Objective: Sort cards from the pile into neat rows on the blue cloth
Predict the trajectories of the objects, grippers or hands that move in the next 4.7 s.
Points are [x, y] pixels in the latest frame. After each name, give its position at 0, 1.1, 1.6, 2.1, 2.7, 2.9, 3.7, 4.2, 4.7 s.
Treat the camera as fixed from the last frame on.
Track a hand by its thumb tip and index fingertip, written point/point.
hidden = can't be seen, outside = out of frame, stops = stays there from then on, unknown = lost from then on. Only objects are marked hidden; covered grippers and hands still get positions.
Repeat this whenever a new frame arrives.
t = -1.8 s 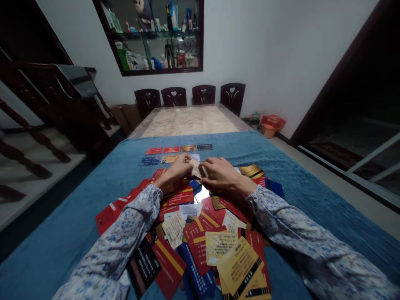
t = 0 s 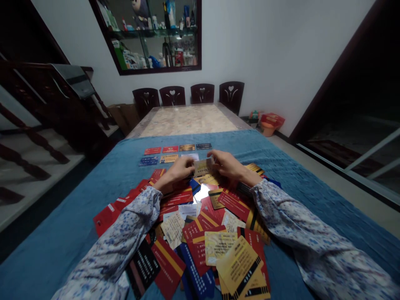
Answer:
cream card: [201, 167] [204, 161] [212, 157] [212, 157] [207, 152] [208, 154] [210, 156] stops
left hand: [193, 169]/[194, 170] [198, 169]/[202, 164] [206, 165]/[209, 159] [207, 164]/[209, 159] [201, 157]/[202, 156] [202, 160]/[203, 157] [205, 162]/[203, 160] [204, 161]/[205, 160] [204, 158]/[205, 160]
right hand: [215, 166]/[205, 160] [212, 166]/[205, 156] [220, 162]/[215, 157] [223, 161]/[216, 156] [214, 156]/[210, 152] [216, 159]/[211, 153] stops

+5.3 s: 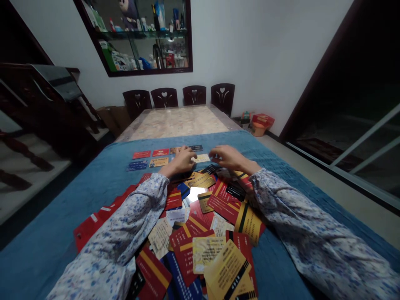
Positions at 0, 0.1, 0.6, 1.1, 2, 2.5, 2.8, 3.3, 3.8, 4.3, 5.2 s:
shiny gold card: [202, 180] [202, 180] [202, 180] [200, 179] [202, 176] [202, 169] [200, 167] [195, 165] [183, 155] [176, 148] [175, 150]
left hand: [194, 163]/[196, 161] [193, 165]/[196, 162] [190, 174]/[195, 175] [190, 179]/[197, 178] [194, 175]/[197, 176] [197, 178]/[200, 165] [195, 176]/[197, 167] [191, 173]/[192, 166] [179, 162]/[181, 157] [173, 155]/[174, 151] [173, 157]/[172, 155]
right hand: [213, 160]/[208, 159] [212, 161]/[208, 160] [207, 177]/[202, 173] [206, 179]/[203, 177] [207, 169]/[206, 173] [208, 162]/[207, 165] [205, 169]/[204, 164] [204, 173]/[203, 167] [194, 160]/[193, 158] [186, 153]/[184, 150] [184, 155]/[181, 153]

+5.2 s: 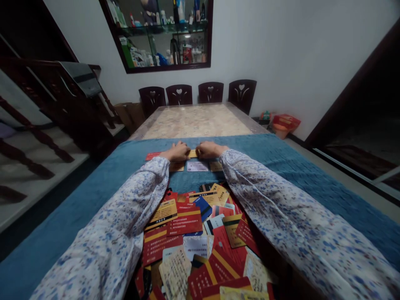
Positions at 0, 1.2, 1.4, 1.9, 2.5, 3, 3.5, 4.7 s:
gold card with black stripe: [162, 214] [162, 214] [162, 214] [162, 214] [162, 214] [160, 213] [160, 213] [159, 201]
left hand: [188, 159]/[187, 158] [182, 157]/[186, 153] [177, 159]/[182, 154] [162, 185]/[170, 177] [152, 223]/[151, 221] [153, 227]/[151, 227] [147, 224]/[155, 229] [147, 210]/[159, 201]
right hand: [200, 159]/[197, 155] [200, 158]/[197, 154] [198, 156]/[195, 153] [189, 173]/[185, 173] [171, 216]/[170, 210] [170, 222]/[168, 216] [173, 217]/[171, 217] [168, 210]/[161, 201]

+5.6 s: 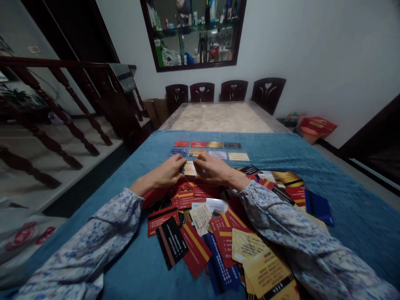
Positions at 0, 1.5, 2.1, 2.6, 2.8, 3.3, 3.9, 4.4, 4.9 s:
gold card with black stripe: [190, 168] [196, 151] stops
left hand: [183, 174]/[189, 166] [190, 157]/[192, 154] [188, 156]/[192, 155] unknown
right hand: [195, 176]/[196, 170] [202, 156]/[202, 155] [203, 155]/[203, 155] [202, 154]/[201, 155] [202, 155]/[201, 155] [202, 154]/[200, 153] [203, 154]/[201, 154] [201, 156]/[198, 153] [195, 175]/[195, 172]

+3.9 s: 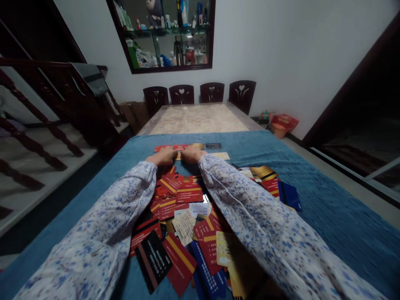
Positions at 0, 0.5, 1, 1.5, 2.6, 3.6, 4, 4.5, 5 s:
left hand: [169, 162]/[174, 160] [164, 165]/[174, 160] [160, 189]/[175, 179] [163, 194]/[170, 189] [164, 194]/[169, 196] [159, 183]/[169, 176] [157, 183]/[168, 173] [158, 183]/[168, 170] [160, 184]/[168, 170]
right hand: [185, 159]/[184, 158] [183, 160]/[180, 158] [178, 182]/[177, 178] [173, 198]/[180, 191] [176, 192]/[178, 191] [179, 178]/[172, 173] [180, 180]/[168, 172] stops

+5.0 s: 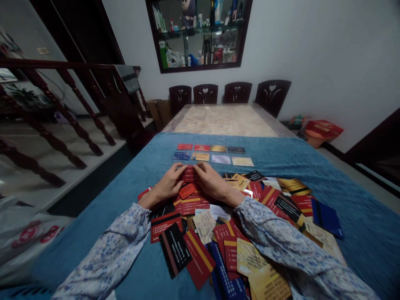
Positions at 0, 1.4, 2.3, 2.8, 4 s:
red card with gold stripe: [189, 174] [204, 159] [248, 145] [255, 145] [255, 148]
left hand: [182, 180]/[190, 167] [196, 167]/[203, 159] [240, 151]/[241, 148] [249, 150]/[248, 147] [250, 152]/[248, 151]
right hand: [199, 179]/[189, 169] [214, 164]/[209, 161] [257, 149]/[255, 149] [266, 150]/[259, 147] [266, 152]/[260, 154]

